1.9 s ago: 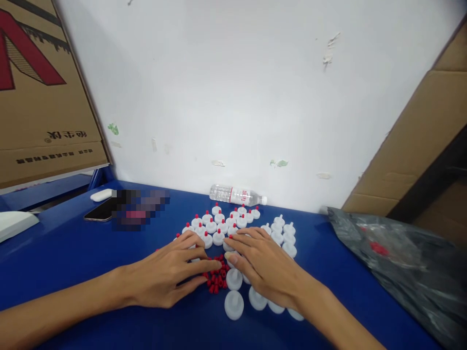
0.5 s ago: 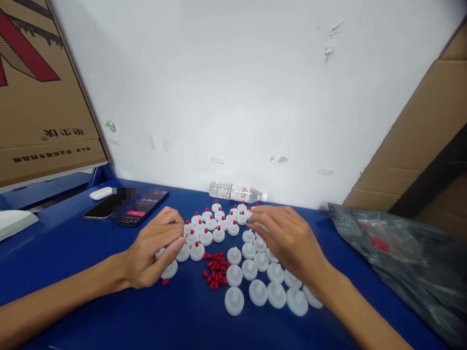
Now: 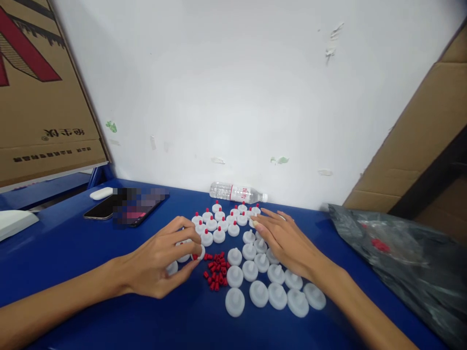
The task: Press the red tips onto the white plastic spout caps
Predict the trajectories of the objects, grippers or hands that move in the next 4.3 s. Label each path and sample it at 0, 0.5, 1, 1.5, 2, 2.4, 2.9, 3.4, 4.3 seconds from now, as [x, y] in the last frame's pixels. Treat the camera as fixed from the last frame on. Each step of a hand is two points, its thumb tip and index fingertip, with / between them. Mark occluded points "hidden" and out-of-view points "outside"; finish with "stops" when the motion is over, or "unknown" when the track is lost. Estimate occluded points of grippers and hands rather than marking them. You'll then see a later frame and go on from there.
small red tip: [195, 258] [201, 292] [201, 292] [201, 292] [201, 292] [201, 292] [203, 292] [206, 281] hidden
small red tip: [167, 282] [167, 282] [168, 281] [175, 279] [176, 279] [198, 272] hidden hidden hidden
left hand: [193, 258]/[202, 261] [191, 263]/[209, 258] [166, 273]/[178, 276] [173, 278]/[180, 281] [178, 274]/[179, 275] [192, 268]/[198, 279] [201, 291]/[198, 286] [202, 270]/[200, 278] [196, 283]/[195, 289]
right hand: [257, 227]/[249, 221] [258, 226]/[250, 225] [251, 232]/[248, 232] [250, 233]/[249, 237] [249, 234]/[246, 236] [249, 236]/[243, 233] [248, 238]/[243, 235] [261, 222]/[253, 219] [253, 206]/[253, 215]

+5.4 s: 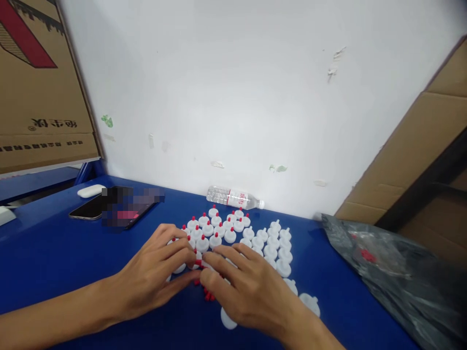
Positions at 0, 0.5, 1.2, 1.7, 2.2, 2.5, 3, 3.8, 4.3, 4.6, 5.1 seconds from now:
white plastic spout cap: [203, 264] [203, 261] [201, 266] [201, 268] [208, 275] [208, 271] [283, 212] [267, 230] [267, 235] stops
small red tip: [198, 262] [198, 255] hidden hidden [198, 279] [203, 263] hidden hidden hidden hidden hidden
left hand: [196, 265]/[194, 267] [191, 265]/[185, 285] [190, 269]/[191, 286] [189, 278]/[187, 299] [195, 276]/[203, 281] [197, 273]/[195, 287] [190, 269]/[192, 283] [199, 280]/[217, 285] [201, 281]/[219, 285] [202, 277]/[218, 281] [202, 273]/[216, 278]
right hand: [210, 277]/[204, 279] [208, 282]/[206, 284] [206, 282]/[206, 292] [207, 296]/[203, 303] [207, 293]/[212, 299] [214, 281]/[212, 299] [285, 213]/[276, 206] [270, 227]/[263, 223] [269, 227]/[260, 223] [269, 227]/[261, 223] [269, 227]/[261, 218]

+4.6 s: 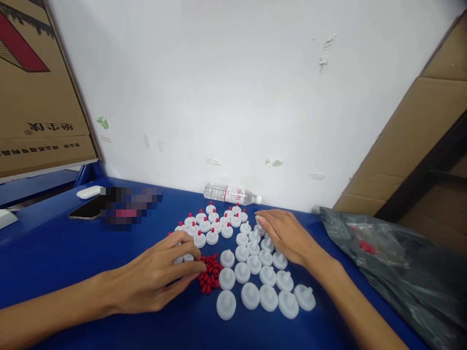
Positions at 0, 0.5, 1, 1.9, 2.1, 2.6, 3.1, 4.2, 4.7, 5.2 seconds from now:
white plastic spout cap: [243, 217] [243, 217] [242, 216] [185, 238] [188, 241] [252, 201] [252, 220] hidden hidden hidden
white plastic spout cap: [236, 222] [236, 222] [236, 222] [236, 222] [236, 222] [236, 222] [236, 222] [225, 216] [189, 250] [244, 200]
small red tip: [244, 210] [244, 210] [226, 217] [176, 235] hidden hidden hidden hidden hidden hidden
small red tip: hidden hidden hidden hidden hidden [237, 215] [237, 215] hidden [181, 243] hidden
left hand: [192, 269]/[208, 272] [193, 265]/[207, 270] [187, 266]/[205, 269] [178, 240]/[184, 240] [180, 242]/[180, 252] [184, 258]/[191, 267] [186, 262]/[202, 266] [186, 240]/[194, 234] [184, 246]/[188, 249] [177, 237]/[170, 254]
right hand: [261, 220]/[254, 217] [261, 219]/[255, 212] [246, 216]/[240, 212] [190, 237]/[190, 247] [188, 250]/[192, 255] [249, 205]/[246, 203] [252, 216]/[247, 217] [220, 223]/[212, 203] [191, 248]/[183, 237] [239, 202]/[239, 198]

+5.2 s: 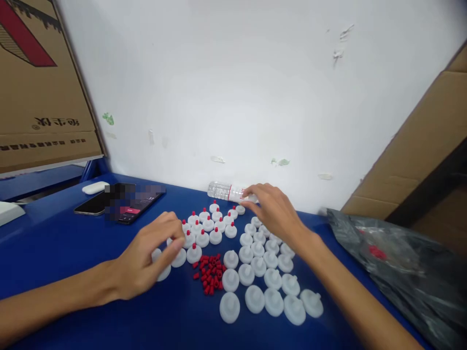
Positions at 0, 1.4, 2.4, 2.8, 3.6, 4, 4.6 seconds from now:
white plastic spout cap: [231, 231] [227, 232] [226, 222] [195, 250] [253, 201] [278, 215] hidden
left hand: [180, 238]/[172, 255] [194, 278]/[217, 274] [185, 251]/[203, 247] [190, 247]/[194, 249] [188, 250]/[189, 259] [196, 259]/[202, 265] [197, 273]/[208, 273]
right hand: [244, 201]/[244, 198] [222, 228]/[240, 245] [224, 227]/[218, 222] [205, 258]/[190, 242] [249, 202]/[246, 199] [270, 198]/[274, 210] [270, 199]/[274, 210]

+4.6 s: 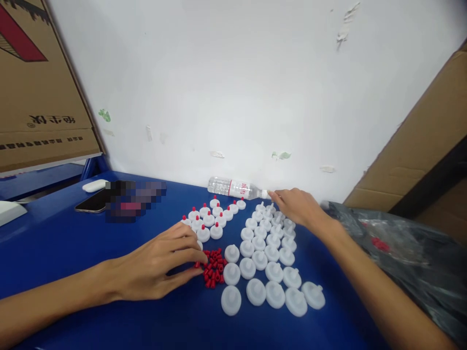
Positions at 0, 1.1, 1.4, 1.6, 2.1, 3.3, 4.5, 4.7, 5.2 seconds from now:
white plastic spout cap: [241, 204] [240, 205] [237, 200] [213, 224] [201, 235] [281, 206] hidden hidden hidden
white plastic spout cap: [233, 209] [233, 209] [233, 209] [233, 209] [233, 209] [233, 209] [234, 204] [226, 209] [191, 235]
small red tip: hidden hidden hidden hidden [233, 202] [233, 202] [221, 201] [220, 201] [183, 234]
left hand: [196, 267]/[207, 266] [195, 275]/[207, 269] [185, 238]/[197, 236] [190, 236]/[196, 224] [187, 235]/[194, 238] [193, 262]/[211, 258] [189, 258]/[204, 257] [184, 238]/[199, 235] [185, 233]/[188, 234]
right hand: [271, 192]/[275, 204] [239, 202]/[240, 209] [233, 205]/[229, 200] [216, 230]/[201, 212] [202, 244]/[183, 216] [276, 193]/[281, 204] [229, 208]/[232, 204] [224, 213]/[223, 210] [197, 236]/[191, 245]

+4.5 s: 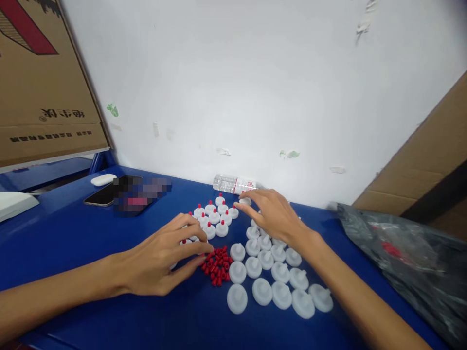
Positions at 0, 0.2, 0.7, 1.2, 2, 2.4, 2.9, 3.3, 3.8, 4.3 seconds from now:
white plastic spout cap: [244, 202] [237, 206] [204, 232] [218, 228] [258, 209] hidden hidden hidden [261, 208] [261, 208]
white plastic spout cap: [233, 213] [233, 213] [233, 213] [233, 213] [233, 213] [233, 213] [233, 214] [238, 210] [204, 231] [248, 202]
small red tip: [232, 199] [231, 199] [196, 230] hidden hidden hidden hidden hidden hidden hidden
left hand: [199, 256]/[215, 255] [194, 235]/[209, 232] [195, 230]/[198, 231] [194, 226]/[186, 244] [200, 244]/[216, 245] [203, 254]/[217, 257] [204, 252]/[221, 253] [194, 235]/[211, 227] [194, 235]/[191, 249] [186, 230]/[179, 253]
right hand: [239, 206]/[241, 202] [234, 211]/[233, 208] [209, 234]/[202, 243] [219, 228]/[214, 235] [251, 203]/[251, 207] [243, 203]/[241, 210] [230, 218]/[228, 215] [229, 212]/[231, 209] [207, 240]/[204, 251] [246, 204]/[240, 202]

